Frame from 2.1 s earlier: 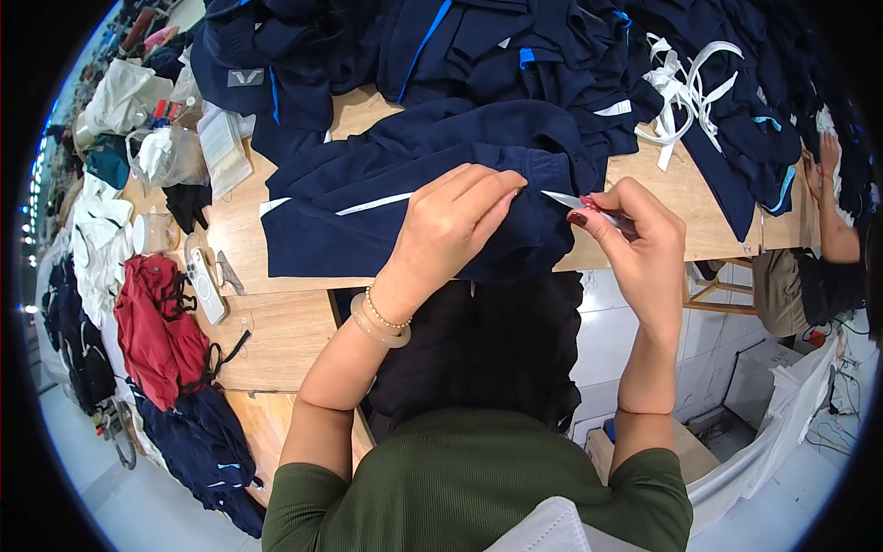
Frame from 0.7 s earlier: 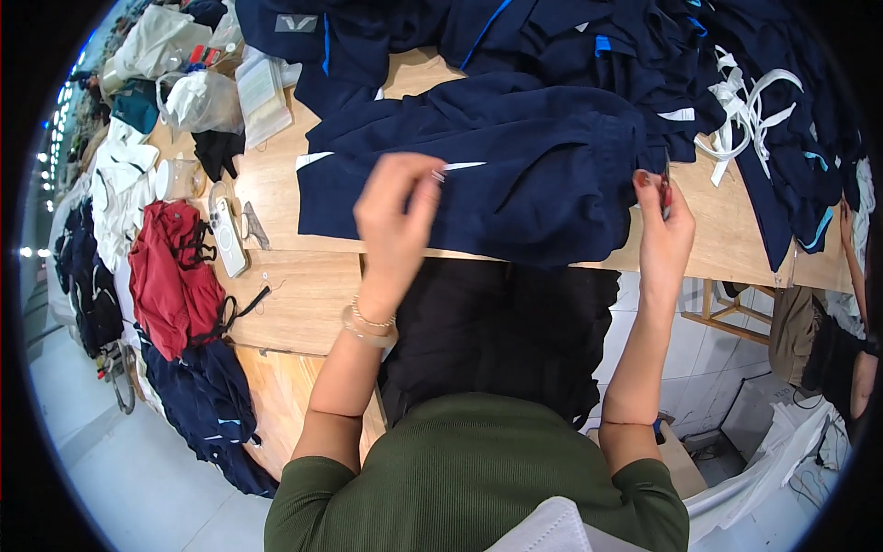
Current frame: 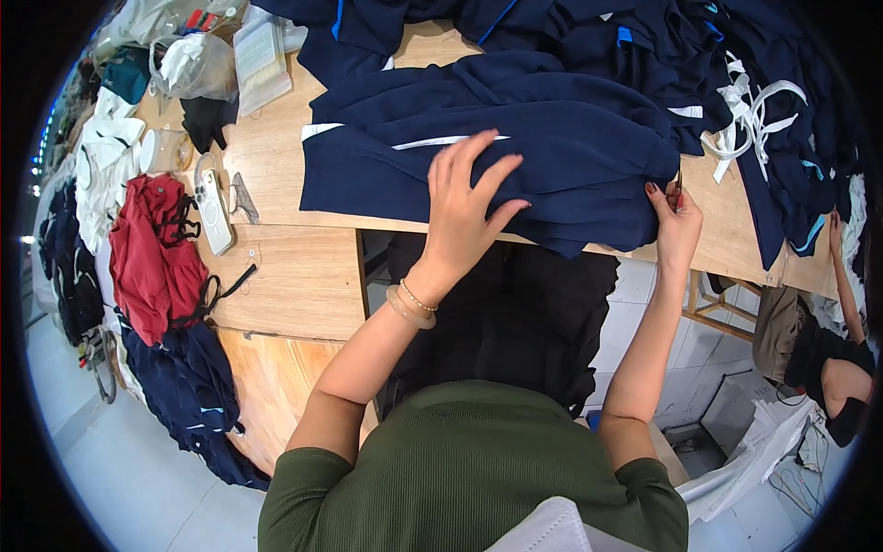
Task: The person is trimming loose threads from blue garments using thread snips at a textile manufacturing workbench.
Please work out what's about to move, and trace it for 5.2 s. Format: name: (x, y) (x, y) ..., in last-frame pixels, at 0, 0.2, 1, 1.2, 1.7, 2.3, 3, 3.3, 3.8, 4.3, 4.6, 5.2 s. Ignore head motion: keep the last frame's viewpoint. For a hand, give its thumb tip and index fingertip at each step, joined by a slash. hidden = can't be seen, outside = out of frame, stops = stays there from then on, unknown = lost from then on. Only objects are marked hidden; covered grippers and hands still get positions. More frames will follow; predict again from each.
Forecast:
navy shorts with white stripes: (497, 152) (498, 148) (499, 146) (498, 147) (498, 145) (494, 142) (494, 138) (485, 138) (487, 150) (485, 160) (495, 167) (533, 164)
red-handled thread snips: (677, 190) (676, 191) (672, 192) (671, 196) (639, 167) (577, 178) (543, 175) (541, 175) (699, 170) (695, 170) (687, 201) (583, 133)
left hand: (517, 201)/(512, 156) (522, 194)/(522, 182) (523, 188)/(521, 182) (513, 173)/(517, 169) (495, 157)/(497, 159) (495, 172)/(494, 178) (497, 167)/(498, 171) (486, 168)/(487, 172) (313, 145)/(312, 154) (280, 179)/(292, 186) (292, 180)/(308, 191) (478, 145)/(497, 119)
right hand: (649, 185)/(655, 193) (648, 184)/(654, 191) (646, 185)/(653, 192) (650, 189)/(656, 193) (627, 178)/(633, 155) (566, 196)/(579, 172) (548, 188)/(558, 171) (551, 184)/(562, 165) (686, 153)/(666, 160) (677, 165)/(674, 154) (672, 199)/(672, 189) (536, 142)/(518, 138)

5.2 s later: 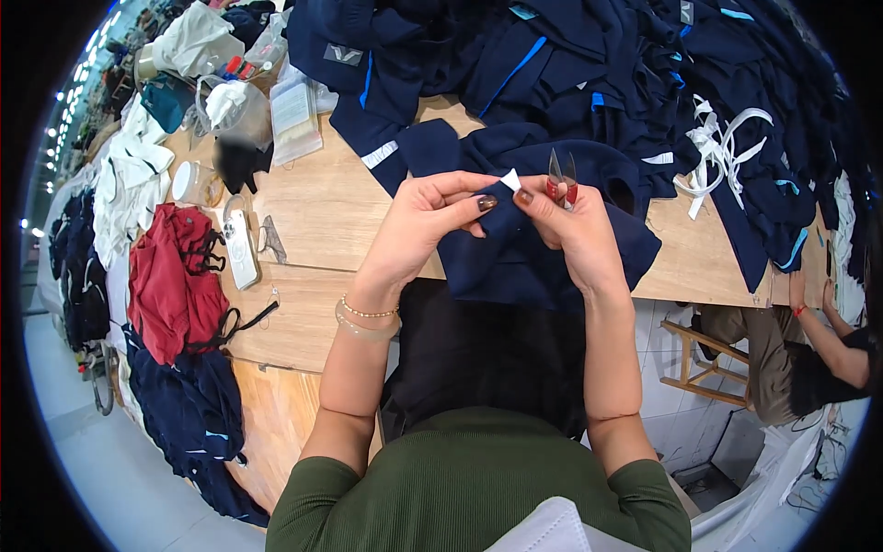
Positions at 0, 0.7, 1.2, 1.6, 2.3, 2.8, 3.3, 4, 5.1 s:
navy shorts with white stripes: (524, 214) (560, 211) (544, 216) (531, 209) (533, 212) (539, 201) (539, 203) (543, 200) (546, 196)
red-handled thread snips: (561, 186) (708, 206) (653, 264) (585, 262) (560, 197) (593, 241) (588, 239) (575, 227) (566, 240)
left hand: (482, 199)/(496, 179) (408, 198)/(400, 170) (442, 232)/(449, 220) (447, 229)/(453, 226) (458, 283)/(483, 270) (471, 219)/(483, 213) (462, 225)/(477, 213) (468, 225)/(488, 206) (471, 221)/(485, 222)
right hand: (526, 196)/(513, 194) (667, 209)/(664, 209) (647, 266)/(637, 255) (556, 252)/(558, 224) (545, 200)/(547, 185) (566, 240)/(568, 221) (572, 254)/(590, 234) (560, 239)/(583, 220) (544, 248)/(569, 235)

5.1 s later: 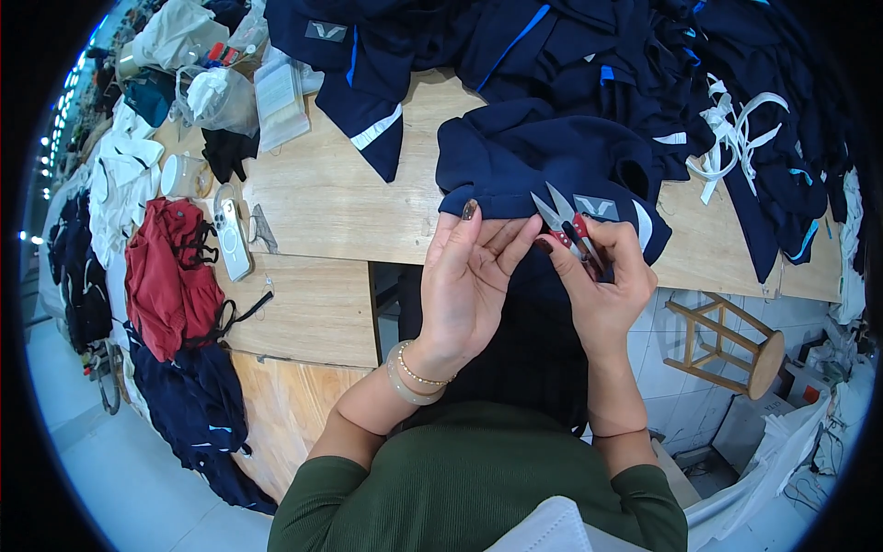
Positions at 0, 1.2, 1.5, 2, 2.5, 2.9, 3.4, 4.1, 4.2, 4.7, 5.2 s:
red-handled thread snips: (571, 230) (559, 235) (569, 233) (568, 229) (595, 215) (572, 228) (576, 229) (591, 213) (585, 211) (559, 242) (593, 215)
left hand: (465, 210)/(482, 211) (466, 209)/(481, 220) (466, 208)/(486, 215) (461, 209)/(480, 199) (461, 209)/(483, 198) (477, 210)/(491, 210) (481, 211)/(497, 203) (479, 202)/(493, 207) (478, 202)/(494, 207) (481, 211)/(497, 209) (475, 209)/(493, 190)
right hand: (547, 239)/(575, 225) (535, 237)/(564, 235) (545, 234)/(571, 232) (546, 235)/(569, 224) (569, 223)/(594, 205) (564, 214)/(556, 197) (561, 209)/(557, 192) (571, 225)/(598, 204) (567, 225)/(594, 204) (560, 218)/(550, 200) (550, 228)/(569, 193)

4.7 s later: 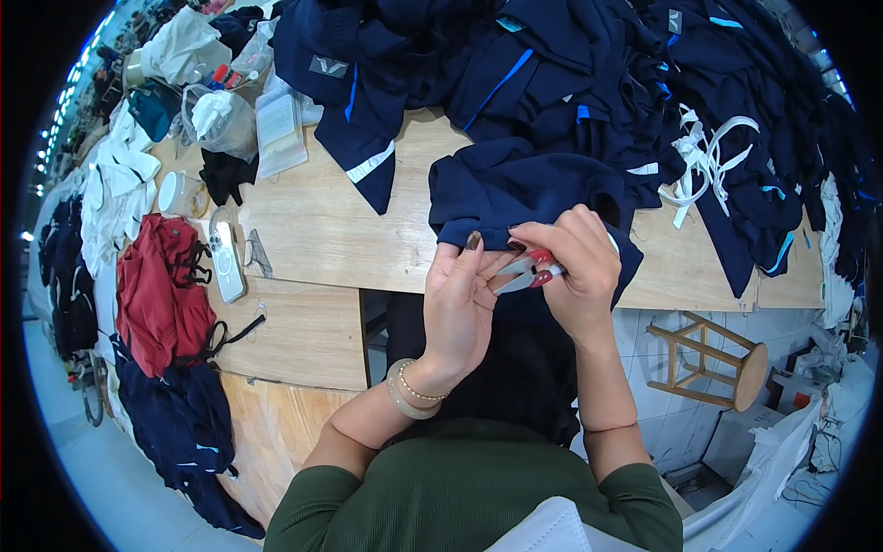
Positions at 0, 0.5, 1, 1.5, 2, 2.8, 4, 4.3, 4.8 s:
navy shorts with white stripes: (528, 210) (526, 213) (537, 230) (534, 232) (532, 232) (528, 229) (529, 236) (523, 228) (546, 221)
red-handled thread snips: (538, 268) (568, 243) (600, 196) (591, 188) (589, 238) (571, 239) (631, 239) (532, 316) (751, 226)
left hand: (468, 240)/(482, 239) (463, 239)/(479, 222) (482, 213)/(485, 190) (505, 227)/(520, 234) (495, 222)/(515, 224) (494, 216)/(504, 240) (433, 185)/(464, 184) (403, 175)/(423, 165) (345, 171)/(354, 159)
right hand: (539, 246)/(529, 230) (530, 256)/(547, 224) (579, 211)/(559, 201) (571, 194)/(555, 193) (568, 249)/(595, 238) (561, 252)/(585, 238) (593, 245)/(601, 247) (527, 304)/(517, 291) (722, 217)/(713, 197)

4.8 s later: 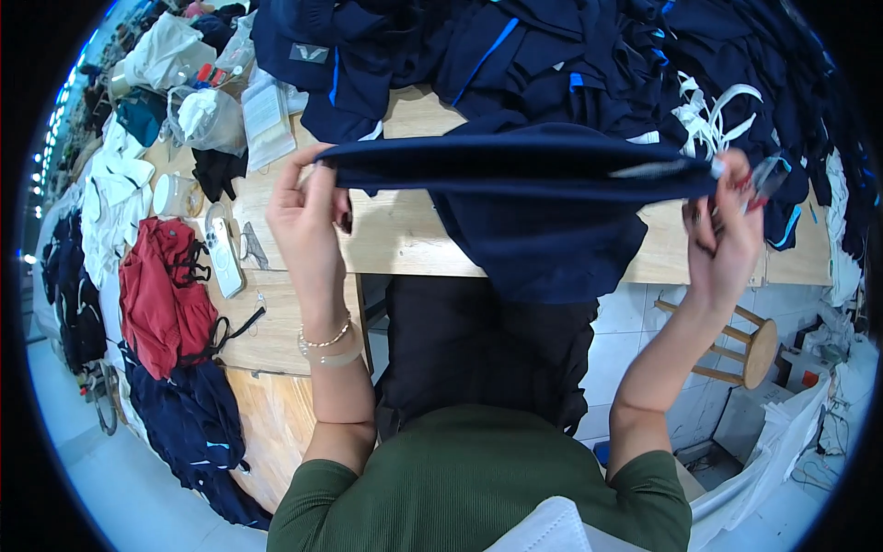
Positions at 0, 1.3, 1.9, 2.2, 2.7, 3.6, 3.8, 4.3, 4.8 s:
navy shorts with white stripes: (531, 193) (502, 190) (493, 175) (477, 194) (495, 205) (498, 187) stops
red-handled thread snips: (752, 189) hidden (656, 242) (629, 253) (673, 257) (635, 178) (631, 173) (641, 205) (621, 236)
right hand: (721, 181)/(710, 159) (860, 268)/(865, 243) (636, 233)/(628, 229) (603, 255)/(613, 253) (643, 256)/(649, 242) (607, 167)/(605, 170) (602, 160)/(600, 166) (630, 193)/(621, 210) (595, 238)/(595, 241)

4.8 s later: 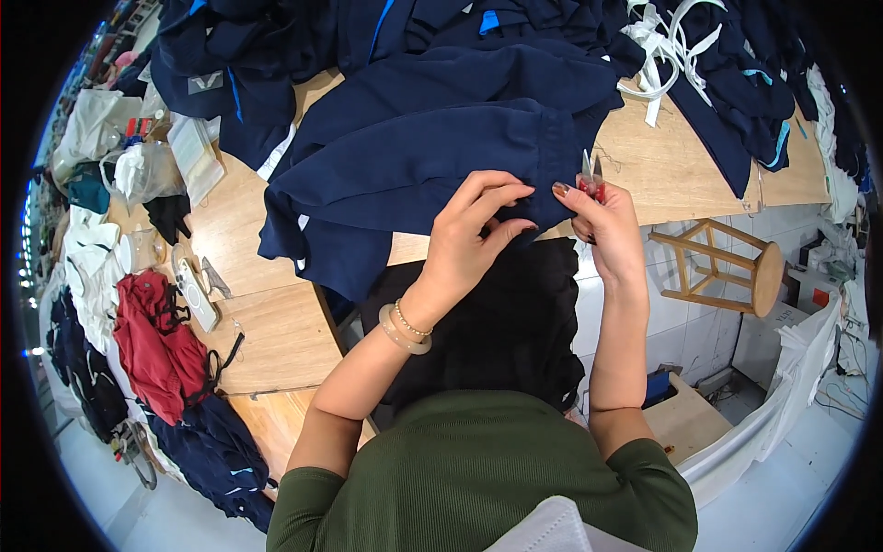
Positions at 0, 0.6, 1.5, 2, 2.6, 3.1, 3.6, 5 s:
red-handled thread snips: (590, 184) (608, 164) (554, 211) (556, 211) (560, 132) (562, 141) (563, 143) (662, 167)
left hand: (525, 224)/(531, 191) (496, 177)/(502, 179) (505, 174)/(506, 180) (505, 173)/(507, 177) (392, 158)/(407, 151) (420, 181)/(424, 163) (249, 199)/(256, 193) (216, 269)/(217, 255)
right hand: (559, 190)/(561, 194) (586, 170)/(588, 173) (543, 223)/(571, 220) (543, 222)/(573, 220) (559, 133)/(552, 134) (563, 132)/(552, 135) (562, 133)/(552, 136) (633, 163)/(634, 163)

